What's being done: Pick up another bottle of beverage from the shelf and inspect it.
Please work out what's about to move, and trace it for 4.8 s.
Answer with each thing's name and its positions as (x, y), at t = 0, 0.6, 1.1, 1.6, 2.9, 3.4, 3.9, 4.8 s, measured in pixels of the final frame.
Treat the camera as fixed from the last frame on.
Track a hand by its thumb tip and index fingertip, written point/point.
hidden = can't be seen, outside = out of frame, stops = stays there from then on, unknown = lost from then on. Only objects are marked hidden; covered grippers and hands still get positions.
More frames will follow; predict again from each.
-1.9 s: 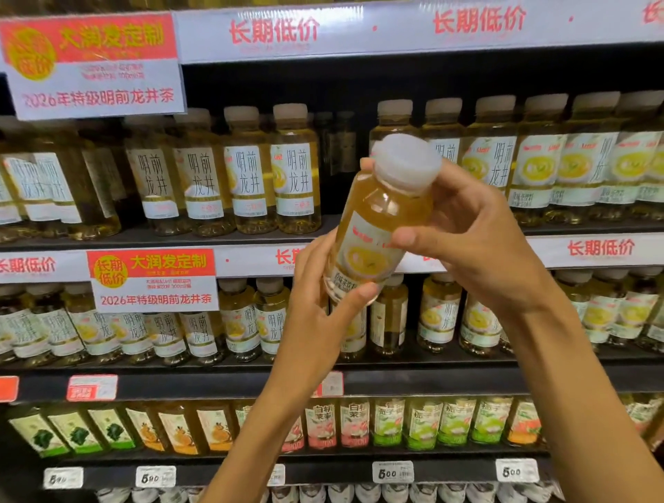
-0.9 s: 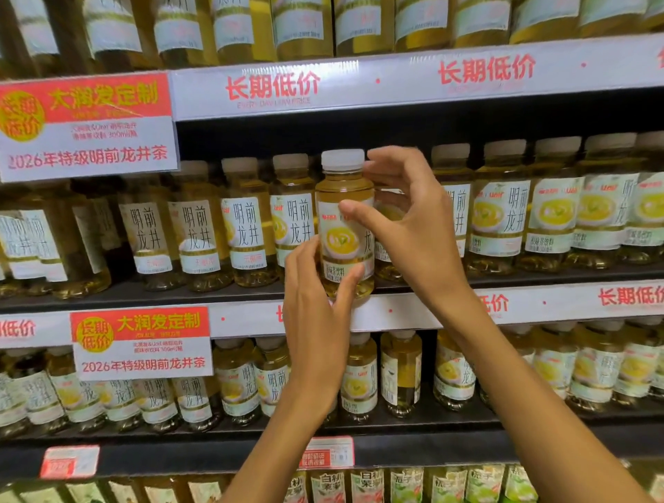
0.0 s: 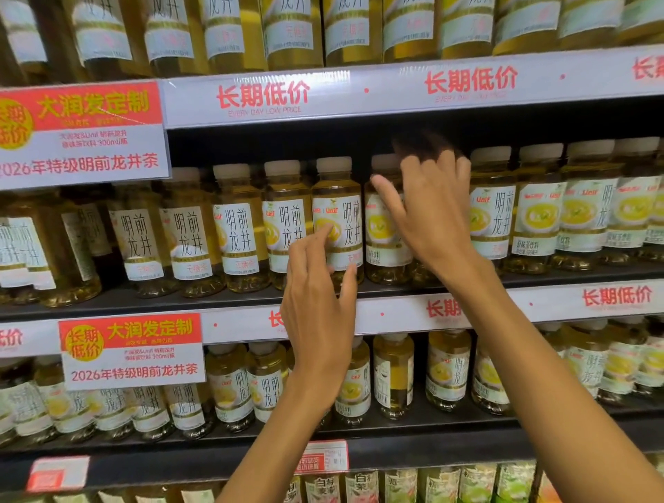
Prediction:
white-capped green tea bottle: (388, 220) (400, 224) (414, 320) (397, 357) (404, 374) (407, 380) (411, 386) (421, 303)
left hand: (351, 265)/(329, 223) (415, 299)/(366, 233) (426, 378)/(443, 349) (356, 356)/(449, 371) (352, 359)/(431, 377) unknown
right hand: (377, 171)/(401, 174) (390, 206)/(403, 159) (429, 198)/(383, 204) (415, 219)/(360, 228) (411, 248)/(380, 238) unknown

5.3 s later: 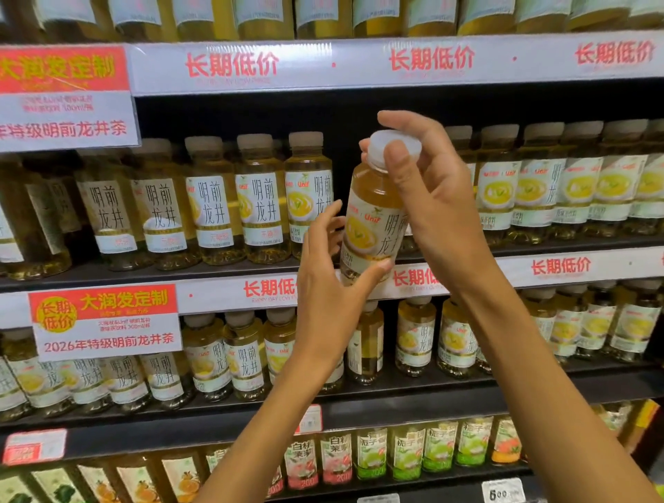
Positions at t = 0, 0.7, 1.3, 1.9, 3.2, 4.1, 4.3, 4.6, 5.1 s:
white-capped green tea bottle: (376, 214) (369, 201) (357, 196) stops
white-capped green tea bottle: (406, 191) (406, 191) (406, 191) (406, 191) (437, 315) (412, 439) (418, 456) (411, 461) (432, 471)
left hand: (392, 260)/(344, 202) (387, 240)/(338, 194) (371, 242)/(334, 204) (387, 250)/(355, 206) (467, 355)/(465, 332) (376, 428)/(416, 426) (380, 442)/(431, 445) (382, 436)/(447, 469) (411, 442)/(455, 464)
right hand: (386, 150)/(378, 122) (377, 138)/(377, 127) (374, 132)/(374, 128) (399, 144)/(407, 126) (418, 203)/(386, 199) (429, 352)/(389, 339) (439, 356)/(401, 342) (434, 359)/(397, 341) (435, 355)/(413, 357)

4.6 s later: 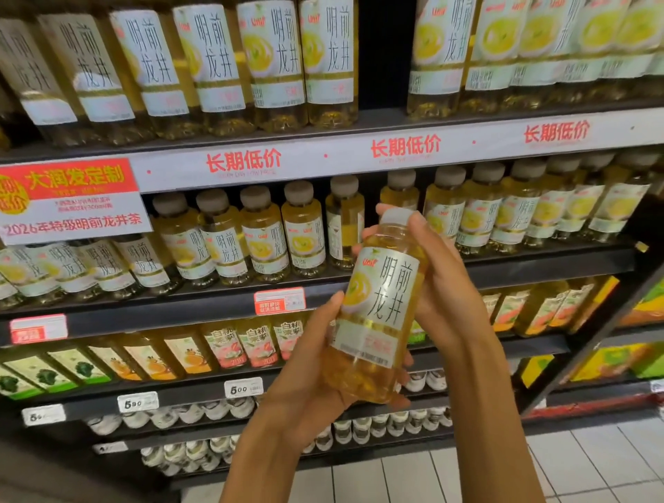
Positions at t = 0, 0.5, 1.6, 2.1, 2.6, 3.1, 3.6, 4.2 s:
white-capped green tea bottle: (376, 306) (393, 314) (366, 314) (377, 304) (377, 301) (389, 309) (393, 325) (391, 330)
left hand: (349, 289)/(410, 316) (374, 288)/(418, 313) (338, 297)/(385, 307) (347, 294)/(374, 301) (386, 320)/(374, 306) (392, 324)/(400, 313) (397, 315)/(413, 307) (363, 305)/(415, 328)
right hand: (405, 217)/(370, 208) (407, 216)/(386, 222) (388, 218)/(380, 220) (391, 214)/(378, 220) (396, 210)/(377, 209) (423, 211)/(390, 212) (419, 230)/(385, 230) (410, 243)/(380, 239)

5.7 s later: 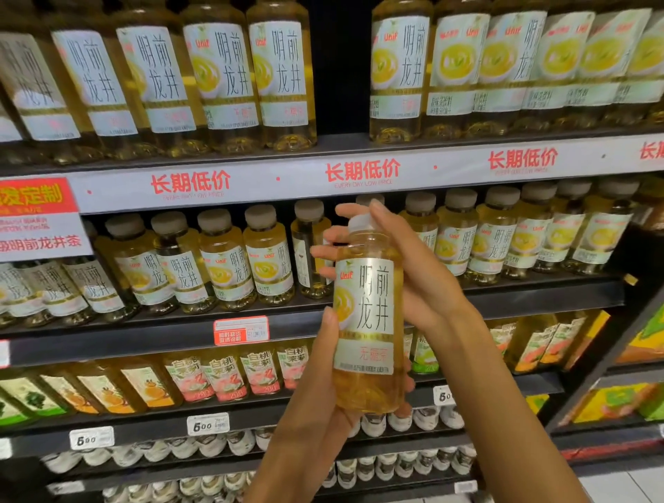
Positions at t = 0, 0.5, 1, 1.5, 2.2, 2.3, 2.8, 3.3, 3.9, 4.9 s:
white-capped green tea bottle: (368, 315) (344, 271) (362, 250) (378, 252) (381, 223) (377, 221) (377, 222) (384, 221) (359, 220) (341, 213)
left hand: (342, 309)/(399, 321) (318, 260)/(369, 278) (334, 246)/(357, 232) (327, 233)/(382, 238) (337, 220)/(387, 220) (363, 220)/(398, 217) (335, 204)/(417, 218) (385, 188)/(447, 205) (396, 266)/(390, 230) (363, 282)/(331, 203)
right hand: (363, 210)/(331, 213) (356, 140)/(316, 161) (360, 117)/(329, 141) (359, 119)/(342, 134) (370, 89)/(350, 92) (366, 83)/(344, 90) (350, 106)/(331, 106) (355, 110)/(318, 138) (336, 85)/(311, 81) (310, 91)/(282, 81)

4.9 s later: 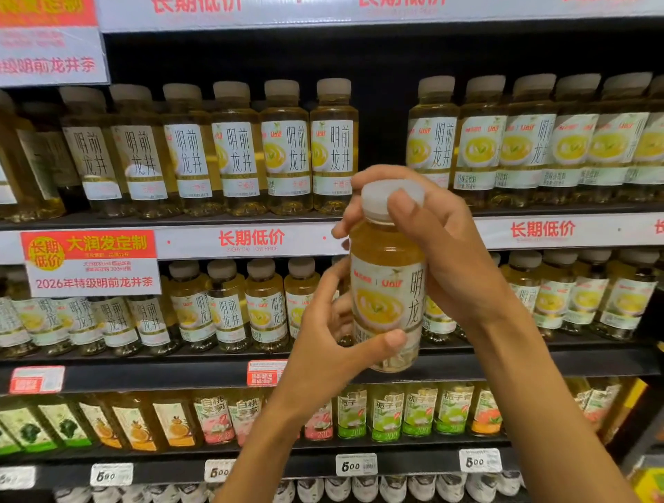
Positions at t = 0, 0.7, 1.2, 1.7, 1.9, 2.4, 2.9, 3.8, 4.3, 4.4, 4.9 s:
white-capped green tea bottle: (388, 276) (383, 256) (396, 246) (377, 238) (387, 237) (386, 214) (395, 149) (384, 144) stops
left hand: (404, 336)/(373, 263) (369, 280)/(388, 266) (352, 240)/(401, 240) (359, 226)/(435, 259) (343, 232)/(398, 243) (407, 244)/(395, 220) (405, 202)/(361, 147) (395, 202)/(354, 157) (393, 198)/(359, 157) stops
right hand: (375, 190)/(350, 178) (396, 160)/(361, 168) (404, 129)/(365, 135) (394, 135)/(358, 130) (390, 129)/(363, 122) (396, 136)/(390, 102) (394, 97)/(409, 71) (382, 108)/(398, 68) (382, 107)/(397, 81) (393, 96)/(406, 72) (422, 86)/(423, 75)

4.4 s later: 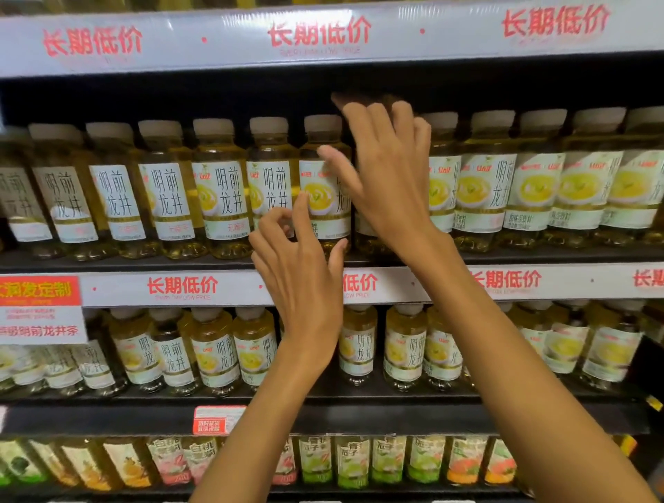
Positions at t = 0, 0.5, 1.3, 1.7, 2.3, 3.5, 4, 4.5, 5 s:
white-capped green tea bottle: (376, 189) (376, 189) (376, 272) (353, 380) (370, 449) (377, 493) (380, 471) (398, 438) (388, 444)
left hand: (339, 243)/(300, 198) (333, 243)/(300, 199) (384, 308)/(384, 271) (324, 395)/(377, 383) (329, 427)/(401, 458) (353, 461)/outside (360, 494)/outside unknown
right hand: (326, 139)/(347, 109) (358, 127)/(363, 114) (385, 169)/(371, 161) (377, 277)/(341, 269) (406, 359)/(371, 336) (409, 358)/(375, 359) (422, 346)/(387, 366) (411, 349)/(384, 387) (412, 347)/(387, 320)

